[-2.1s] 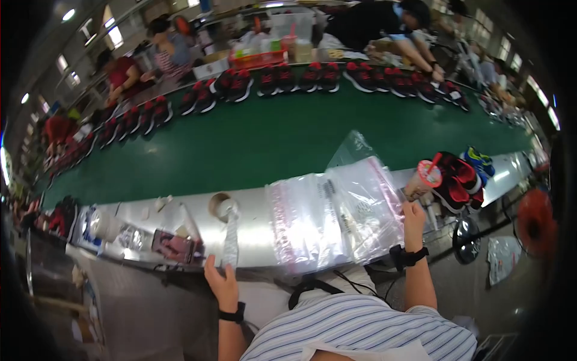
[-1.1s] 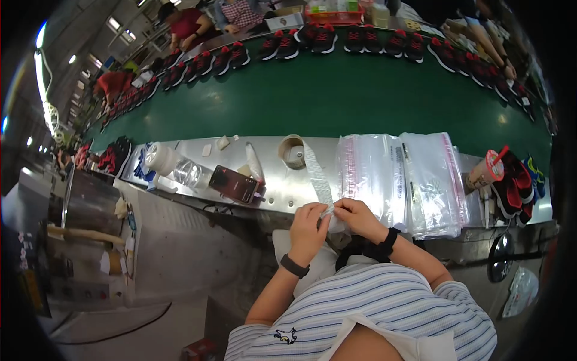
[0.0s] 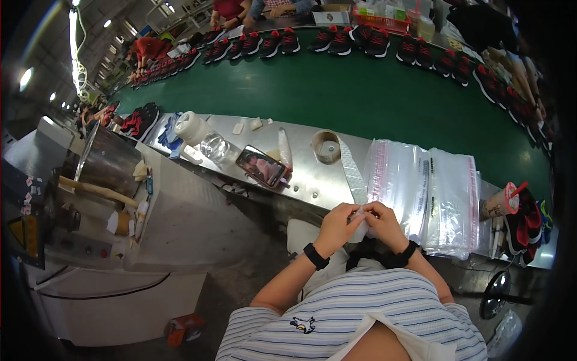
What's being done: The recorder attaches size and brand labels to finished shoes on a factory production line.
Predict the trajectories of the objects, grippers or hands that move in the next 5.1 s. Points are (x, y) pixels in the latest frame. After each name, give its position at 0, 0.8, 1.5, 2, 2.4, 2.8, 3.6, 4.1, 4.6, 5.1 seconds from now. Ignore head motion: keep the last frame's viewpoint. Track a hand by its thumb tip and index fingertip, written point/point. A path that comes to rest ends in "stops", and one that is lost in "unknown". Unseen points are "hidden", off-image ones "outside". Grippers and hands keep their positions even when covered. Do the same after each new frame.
label roll with trailing sticker strip: (348, 164) (343, 164) (343, 164) (343, 164) (343, 164) (344, 169) (354, 167) (351, 161) (356, 148) (356, 148)
clear plastic bag with pink strip: (398, 186) (398, 186) (399, 188) (403, 188) (451, 205) stops
left hand: (361, 213)/(358, 210) (374, 231)/(370, 209) (400, 194)/(400, 200) (380, 216)/(377, 192) (327, 210)/(316, 192) (343, 204)/(334, 185) (333, 184)/(325, 170) (357, 227)/(356, 221) (382, 231)/(383, 214) (394, 188)/(401, 194)
right hand: (365, 215)/(363, 212) (389, 203)/(397, 200) (410, 205)/(411, 206) (402, 201)/(402, 199) (476, 239)/(479, 238) (383, 215)/(385, 207) (377, 226)/(377, 228) (360, 225)/(362, 225) (391, 206)/(396, 208) (408, 206)/(407, 207)

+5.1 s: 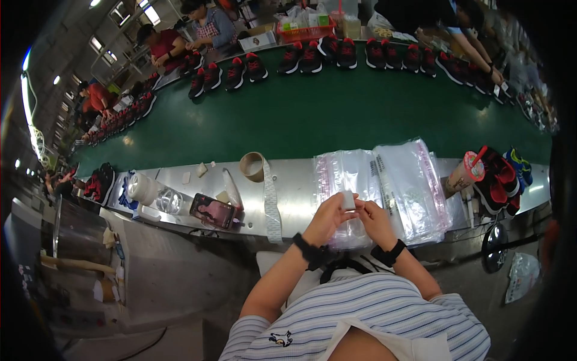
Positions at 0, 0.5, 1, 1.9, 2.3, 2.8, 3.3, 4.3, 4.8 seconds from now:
label roll with trailing sticker strip: (269, 188) (269, 188) (269, 188) (272, 217) (269, 212) (285, 206) (272, 191) hidden hidden
clear plastic bag with pink strip: (347, 191) (344, 192) (405, 189) (410, 193) stops
clear plastic bag with pink strip: hidden hidden (347, 197) (347, 197) (347, 197) (347, 197) (347, 197) (352, 186) (351, 183)
left hand: (340, 200)/(350, 203) (337, 196)/(346, 204) (309, 227)/(299, 213) (287, 221)/(283, 215) (310, 254)/(308, 248) (294, 238)/(296, 238) (340, 247)/(333, 229) (325, 225)/(330, 221) (327, 209)/(331, 211)
right hand: (362, 211)/(362, 212) (343, 233)/(345, 217) (441, 197)/(439, 198) (319, 249)/(319, 251) (322, 249)/(317, 250) (330, 252)/(331, 250) (360, 211)/(361, 211) (337, 215)/(342, 216) (348, 200)/(347, 195)

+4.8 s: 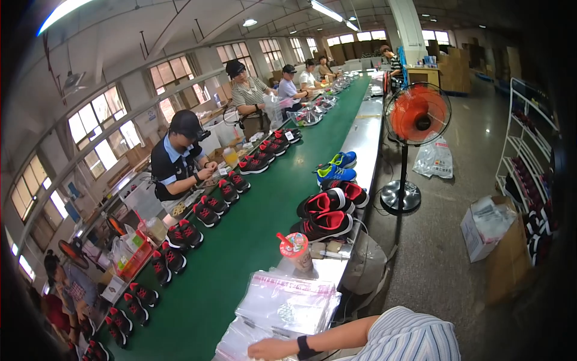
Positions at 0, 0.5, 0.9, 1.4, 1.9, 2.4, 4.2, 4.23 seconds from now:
clear plastic bag with pink strip: (252, 341) (283, 303) (290, 301) stops
right hand: (257, 356)/(255, 354) (316, 293)/(317, 289) outside outside outside outside outside outside

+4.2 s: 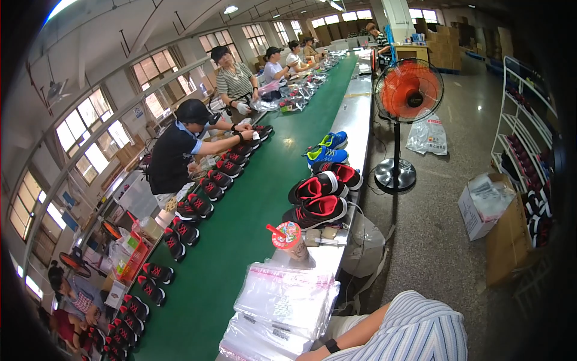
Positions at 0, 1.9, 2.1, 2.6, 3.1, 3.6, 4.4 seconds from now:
label roll with trailing sticker strip: hidden (222, 354) (198, 351) (240, 329) (248, 340) hidden hidden
left hand: outside (179, 360)/(185, 341) (147, 350)/(158, 328) (154, 331)/(160, 307) (174, 355)/(173, 336) outside outside
right hand: outside (291, 322)/(286, 324) (295, 297)/(296, 298) (325, 267)/(324, 271) (307, 287)/(306, 293) outside outside

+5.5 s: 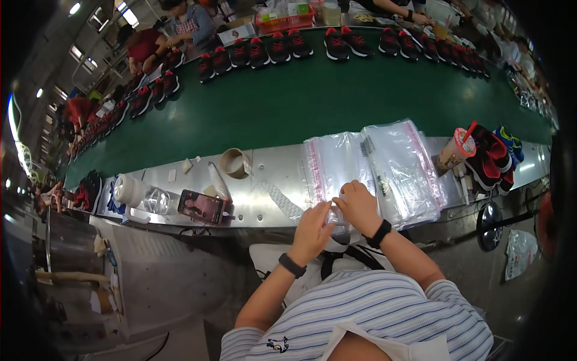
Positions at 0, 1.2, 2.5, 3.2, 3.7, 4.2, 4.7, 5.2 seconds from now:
label roll with trailing sticker strip: (267, 188) (267, 188) (255, 181) (251, 186) (251, 186) (251, 186) (265, 206) (264, 194)
clear plastic bag with pink strip: (335, 173) (393, 172) (406, 172) (406, 172) (406, 172) hidden hidden hidden
clear plastic bag with pink strip: hidden (341, 181) (341, 181) (342, 172) (339, 179) (402, 169) stops
left hand: (329, 224)/(328, 209) (274, 230)/(274, 223) (262, 214)/(261, 214) (336, 170)/(351, 182) (328, 183)/(334, 188) (272, 238)/(266, 234) (292, 225)/(295, 225) (301, 227)/(298, 221)
right hand: (338, 200)/(347, 195) (400, 165)/(394, 168) (306, 224)/(309, 225) (355, 189)/(352, 187) (342, 215)/(344, 201) (446, 188)/(452, 183) (311, 230)/(310, 233) (302, 226)/(301, 225)

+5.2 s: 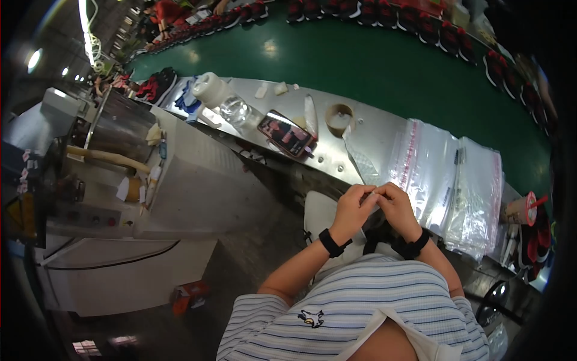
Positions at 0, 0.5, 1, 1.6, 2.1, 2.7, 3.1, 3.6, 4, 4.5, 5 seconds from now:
clear plastic bag with pink strip: (426, 173) (426, 173) (426, 173) (427, 164) (429, 172) (456, 188) (476, 195) stops
left hand: (376, 196)/(375, 190) (403, 220)/(402, 199) (410, 213)/(397, 203) (428, 190)/(423, 193) (430, 177)/(433, 181) (403, 193)/(397, 175) (344, 198)/(343, 196) (360, 189)/(351, 180) (369, 179)/(370, 179) (367, 166)/(366, 167) (395, 219)/(398, 195)
right hand: (377, 196)/(376, 195) (413, 187)/(425, 184) (422, 191)/(426, 193) (452, 192)/(450, 194) (445, 189)/(440, 190) (474, 183)/(469, 182) (489, 218)/(497, 212) (379, 206)/(379, 203) (377, 188)/(378, 190) (402, 199)/(404, 203) (424, 189)/(427, 190)

